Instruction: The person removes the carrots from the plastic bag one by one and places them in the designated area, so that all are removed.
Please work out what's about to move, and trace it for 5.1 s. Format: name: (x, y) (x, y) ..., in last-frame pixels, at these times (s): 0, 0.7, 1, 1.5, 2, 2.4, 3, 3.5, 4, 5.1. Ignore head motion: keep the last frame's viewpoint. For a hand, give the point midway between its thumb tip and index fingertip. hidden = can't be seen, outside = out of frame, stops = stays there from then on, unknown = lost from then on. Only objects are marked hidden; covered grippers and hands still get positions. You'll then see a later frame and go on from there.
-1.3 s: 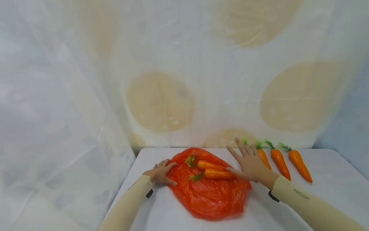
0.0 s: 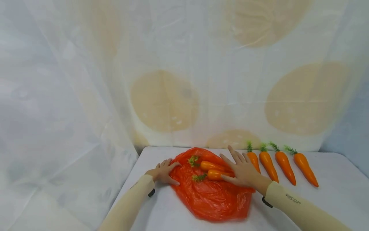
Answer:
orange carrot with green top: (219, 175) (219, 175) (219, 175) (219, 175) (213, 178) (215, 183) (214, 176) (225, 159) (246, 155) (269, 177)
right hand: (221, 166) (215, 176) (213, 179) (213, 180) (213, 179) (211, 181) (208, 174) (220, 156) (242, 150) (268, 167)

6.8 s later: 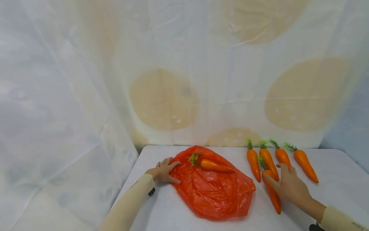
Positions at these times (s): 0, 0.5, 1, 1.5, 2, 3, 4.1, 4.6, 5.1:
orange carrot with green top: (215, 166) (215, 166) (215, 166) (215, 166) (215, 166) (215, 166) (215, 166) (215, 166) (207, 170)
right hand: (272, 171) (279, 163) (278, 162) (260, 158) (245, 155) (219, 163) unknown

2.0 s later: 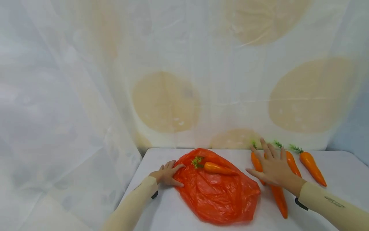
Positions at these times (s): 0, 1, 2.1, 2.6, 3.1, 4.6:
orange carrot with green top: (219, 169) (219, 169) (219, 169) (219, 169) (210, 174) (218, 166)
right hand: (249, 157) (223, 166) unknown

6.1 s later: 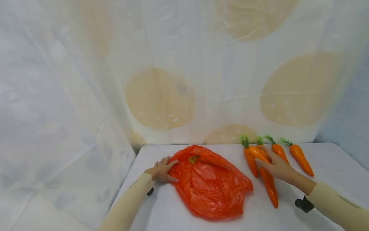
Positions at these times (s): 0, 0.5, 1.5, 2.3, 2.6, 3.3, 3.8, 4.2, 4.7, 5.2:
orange carrot with green top: (259, 155) (264, 156) (276, 163) (280, 173) (281, 177) (278, 178) (275, 178) stops
right hand: (258, 153) (269, 154) (278, 156) (283, 168) (282, 171) unknown

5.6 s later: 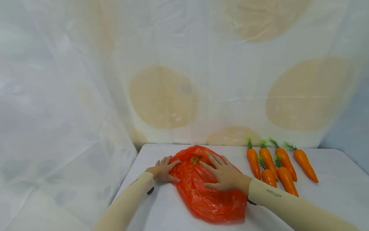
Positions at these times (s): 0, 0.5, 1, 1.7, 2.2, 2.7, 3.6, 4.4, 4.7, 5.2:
orange carrot with green top: hidden hidden hidden hidden (210, 157) (211, 163) (211, 169) (210, 169) (207, 170) (207, 166)

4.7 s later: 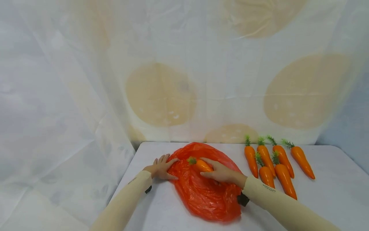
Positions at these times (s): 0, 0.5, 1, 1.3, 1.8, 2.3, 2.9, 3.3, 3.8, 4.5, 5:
orange carrot with green top: (205, 167) (205, 164) (211, 156) (217, 152) (231, 147) (252, 146) (271, 146) (281, 151) (293, 158) (305, 163) (307, 166)
right hand: (201, 166) (199, 162) (205, 153) (212, 150) (227, 144) (247, 142) (266, 143) (277, 147) (291, 154) (304, 158) (306, 162)

